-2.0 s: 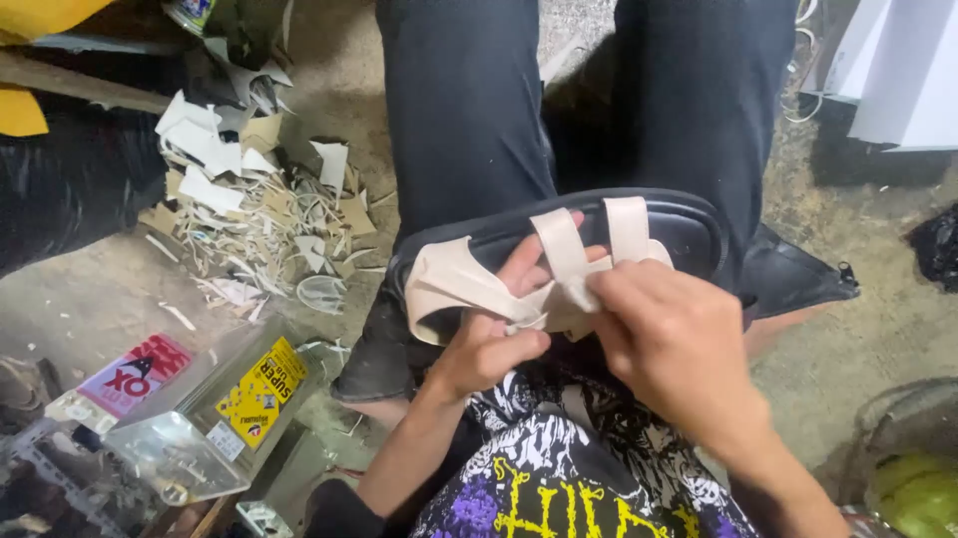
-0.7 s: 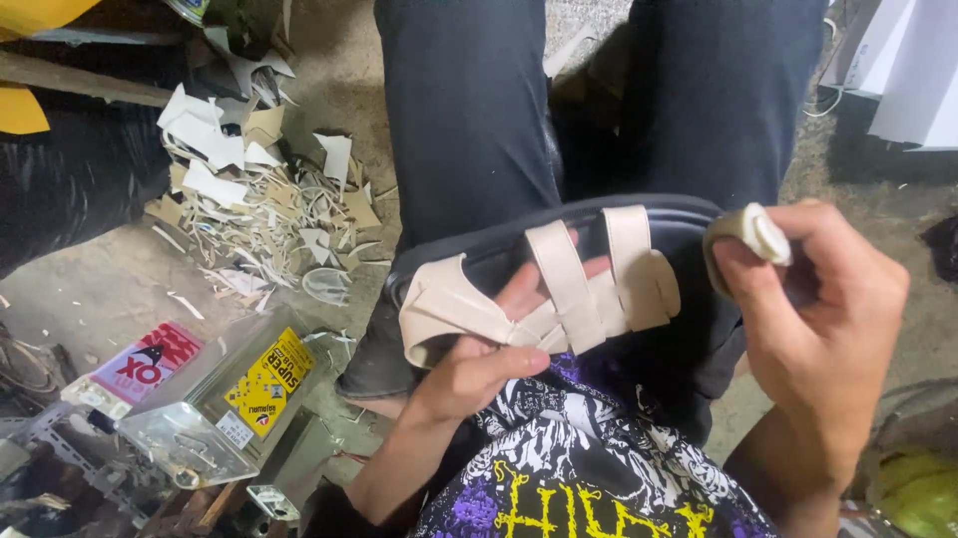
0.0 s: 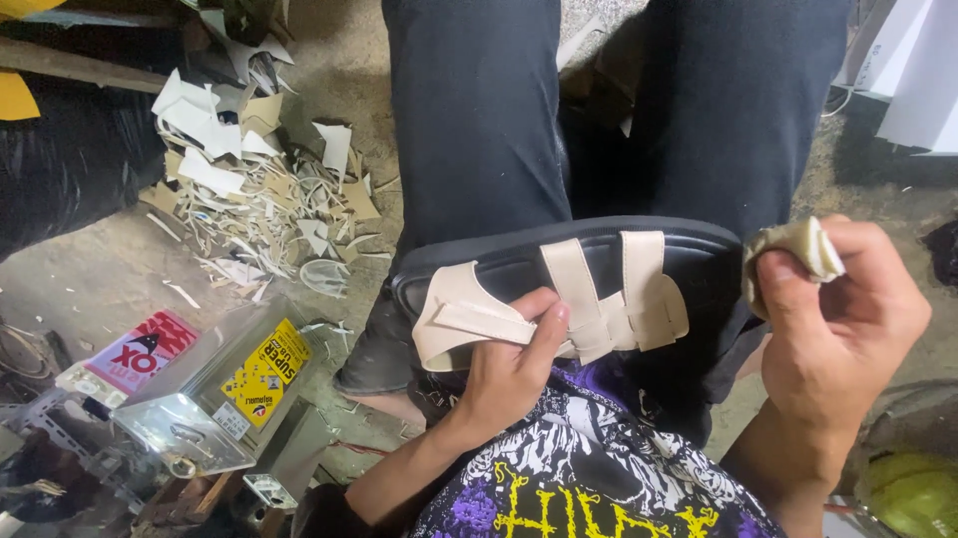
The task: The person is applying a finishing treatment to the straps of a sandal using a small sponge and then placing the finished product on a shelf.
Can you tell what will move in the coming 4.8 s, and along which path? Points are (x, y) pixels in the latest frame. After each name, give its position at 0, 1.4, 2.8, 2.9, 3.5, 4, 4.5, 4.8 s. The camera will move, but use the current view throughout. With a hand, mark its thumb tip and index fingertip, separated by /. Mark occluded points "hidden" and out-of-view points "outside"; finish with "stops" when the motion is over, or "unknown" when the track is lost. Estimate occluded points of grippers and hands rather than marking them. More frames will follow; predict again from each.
cream strapped sandal with black sole: (561, 291) (558, 284) (532, 278) (541, 277) (533, 280) (565, 290) (580, 273) (583, 262)
small beige sponge: (793, 254) (622, 281) (554, 244) (558, 278) (550, 246) (761, 223) (727, 307) (635, 271)
left hand: (564, 313)/(557, 349) (564, 305)/(570, 327) (577, 322)/(580, 288) (580, 345)/(582, 296) (564, 339)/(574, 290) (578, 350)/(579, 283) (583, 338)/(595, 272) (586, 325)/(585, 270)
right hand: (774, 248)/(786, 254) (649, 291)/(632, 288) (580, 248)/(568, 248) (583, 283)/(571, 276) (574, 247)/(568, 247) (728, 235)/(731, 218) (704, 306)/(693, 302) (647, 280)/(641, 267)

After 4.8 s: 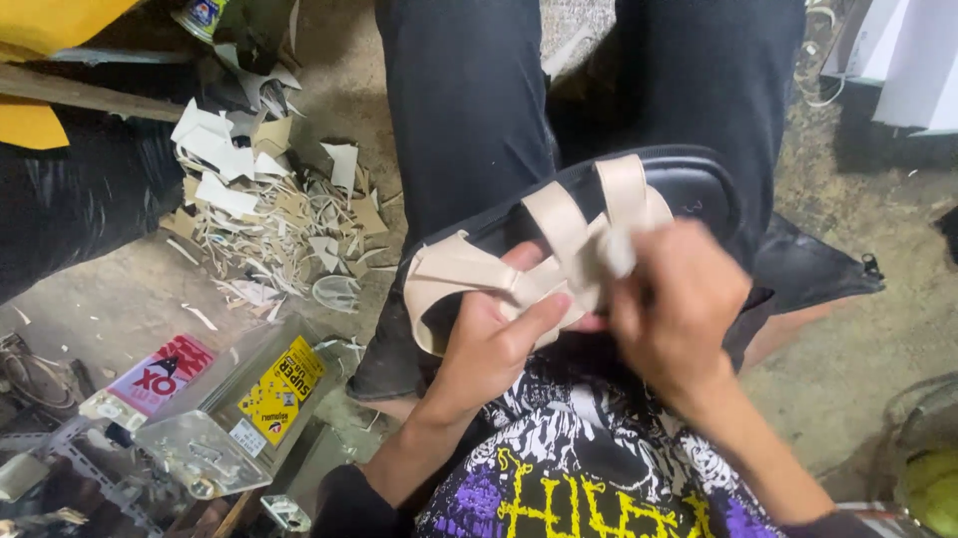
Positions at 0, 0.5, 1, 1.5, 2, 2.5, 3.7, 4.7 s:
cream strapped sandal with black sole: (566, 245) (569, 241) (576, 235) (589, 217) (581, 184) (553, 169) (585, 133) (633, 238)
small beige sponge: (617, 251) (659, 213) (743, 222) (580, 285) (673, 306) (859, 296) (654, 161) outside
left hand: (572, 305)/(570, 254) (571, 283)/(573, 223) (571, 239)/(584, 219) (573, 212)/(573, 181) (562, 193)/(541, 141) (480, 210)/(502, 170) (608, 190)/(528, 138) (622, 357)/(592, 334)
right hand: (629, 260)/(623, 247) (636, 211)/(657, 213) (724, 216)/(740, 220) (595, 277)/(585, 271) (672, 299)/(668, 306) (850, 295)/(851, 307) (649, 160)/(653, 181) outside/(946, 163)

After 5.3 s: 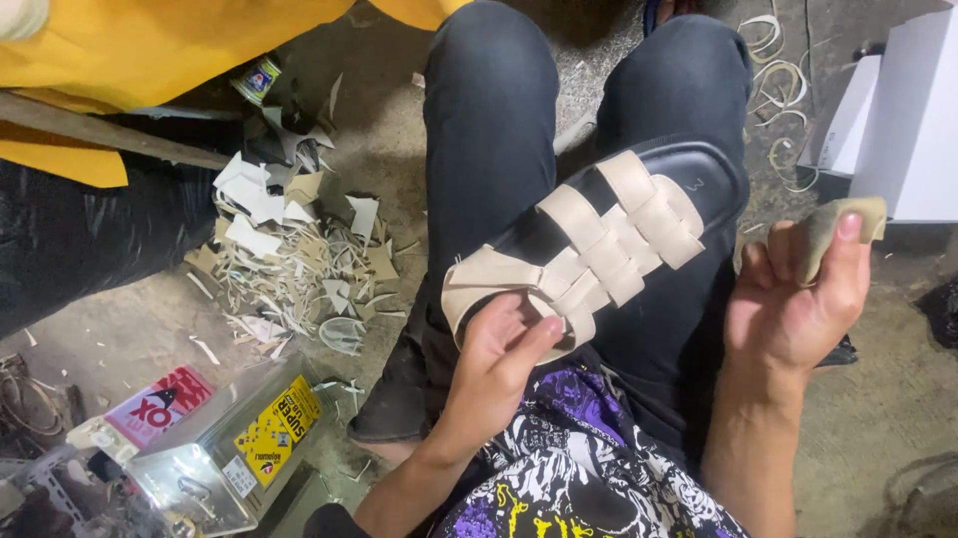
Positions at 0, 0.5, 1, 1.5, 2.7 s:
cream strapped sandal with black sole: (596, 247) (592, 229) (594, 226) (590, 236) (562, 286)
small beige sponge: (838, 232) (661, 211) (575, 288) (677, 233) (585, 301)
left hand: (564, 319)/(566, 322) (603, 263)/(603, 231) (547, 258)/(587, 206) (528, 237)/(584, 224) (579, 319)/(593, 283)
right hand: (850, 215)/(830, 246) (654, 210)/(664, 209) (576, 307)/(582, 292) (662, 233)/(671, 240) (591, 292)/(594, 295)

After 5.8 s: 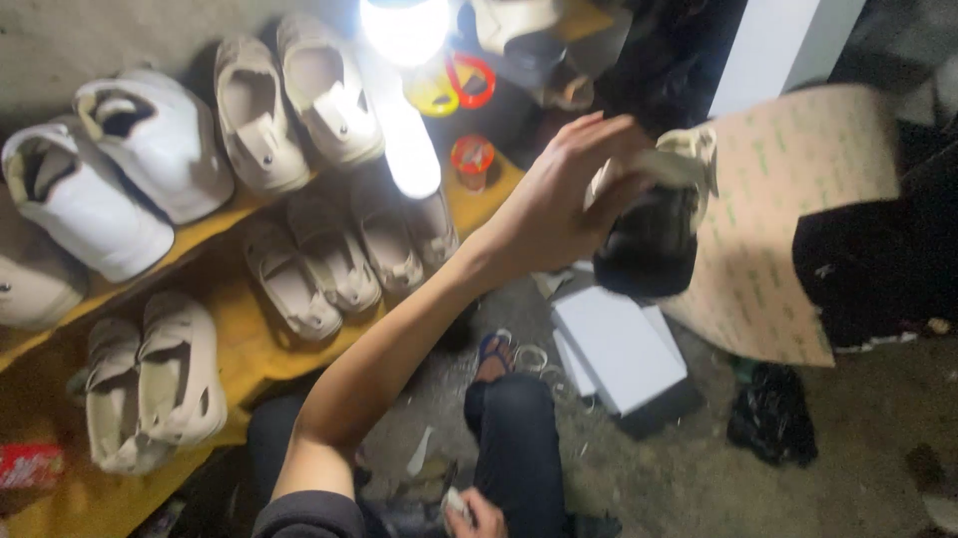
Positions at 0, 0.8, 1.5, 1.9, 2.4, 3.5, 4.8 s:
cream strapped sandal with black sole: (653, 221) outside outside (359, 514) (359, 525) outside outside
small beige sponge: (455, 505) (384, 508) (464, 515) (355, 533) (367, 530) (360, 476) outside
left hand: (654, 171)/(648, 173) outside outside/(352, 512) (334, 537)/(363, 514) outside/(376, 496) outside/(385, 498) outside
right hand: (448, 509)/(453, 512) (379, 502)/(397, 515) (454, 516)/(470, 519) (362, 526)/(369, 536) (364, 533)/outside (362, 474)/(364, 480) outside

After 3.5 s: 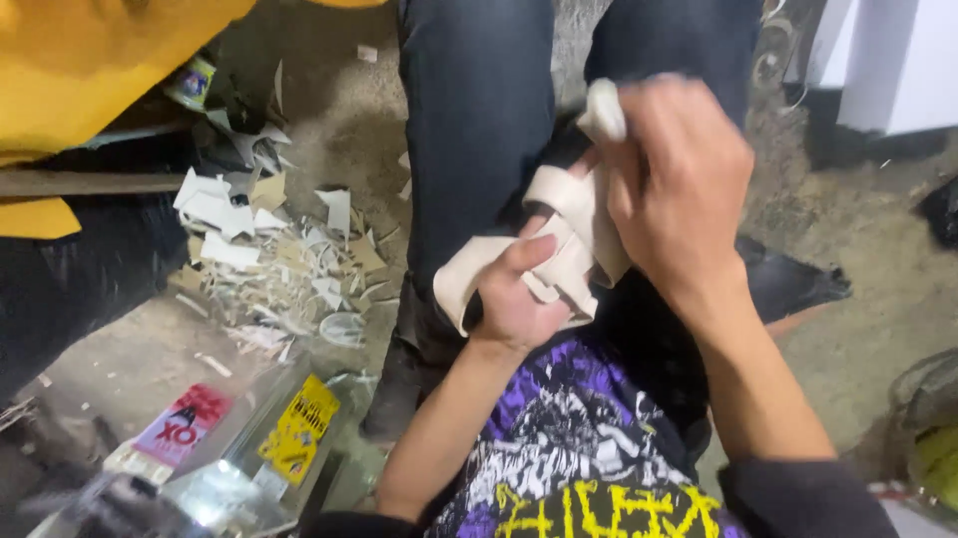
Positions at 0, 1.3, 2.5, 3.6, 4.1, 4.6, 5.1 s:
cream strapped sandal with black sole: (557, 221) (593, 303) (626, 315) stops
small beige sponge: (603, 114) (740, 278) (684, 370) (667, 378) (703, 396) (712, 361) (749, 282)
left hand: (549, 236)/(590, 163) (638, 381)/(632, 282) (636, 402)/(584, 313) (635, 353)/(635, 337) (692, 377)/(636, 279) (709, 373)/(714, 350) (548, 411)/(557, 388)
right hand: (610, 111)/(606, 125) (719, 280)/(710, 279) (726, 391)/(821, 356) (696, 368)/(684, 328) (708, 392)/(715, 369) (735, 360)/(749, 352) (771, 275)/(793, 251)

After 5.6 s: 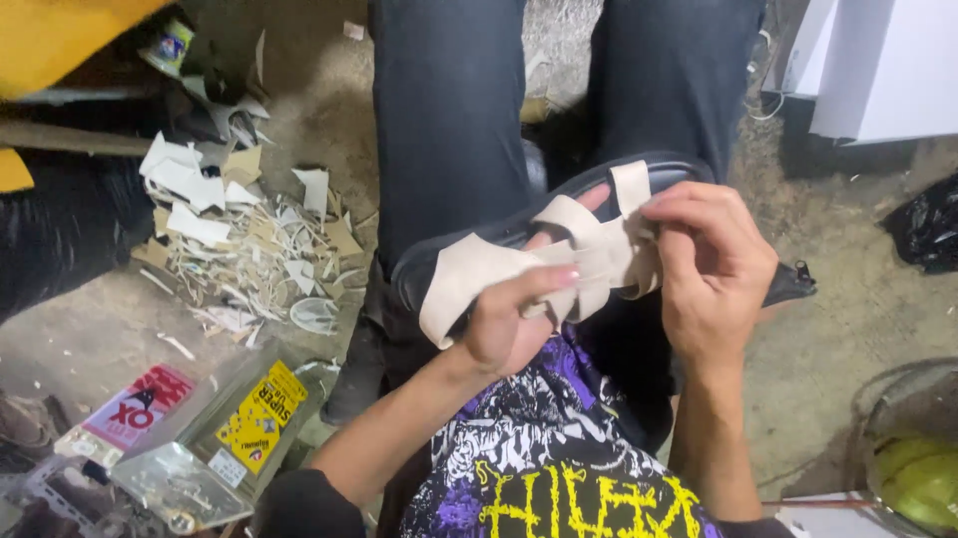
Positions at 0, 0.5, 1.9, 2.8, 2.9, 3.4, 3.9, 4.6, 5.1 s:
cream strapped sandal with black sole: (554, 257) (560, 236) (551, 251) (561, 227) (557, 232) (562, 242) (555, 237) (572, 236) (610, 196)
small beige sponge: (647, 227) hidden (682, 237) hidden hidden hidden hidden (750, 284) (720, 249)
left hand: (579, 271)/(606, 190) (614, 290)/(636, 227) (619, 342)/(612, 287) (544, 270)/(599, 243) (556, 283)/(605, 257) (593, 291)/(600, 291) (593, 280)/(596, 283) (548, 287)/(596, 248) (569, 223)/(629, 205)
right hand: (675, 218)/(648, 219) (647, 162)/(662, 188) (674, 202)/(675, 214) (618, 244)/(612, 248) (626, 217)/(610, 227) (628, 256)/(612, 265) (624, 247)/(606, 252) (737, 286)/(742, 270) (694, 234)/(703, 231)

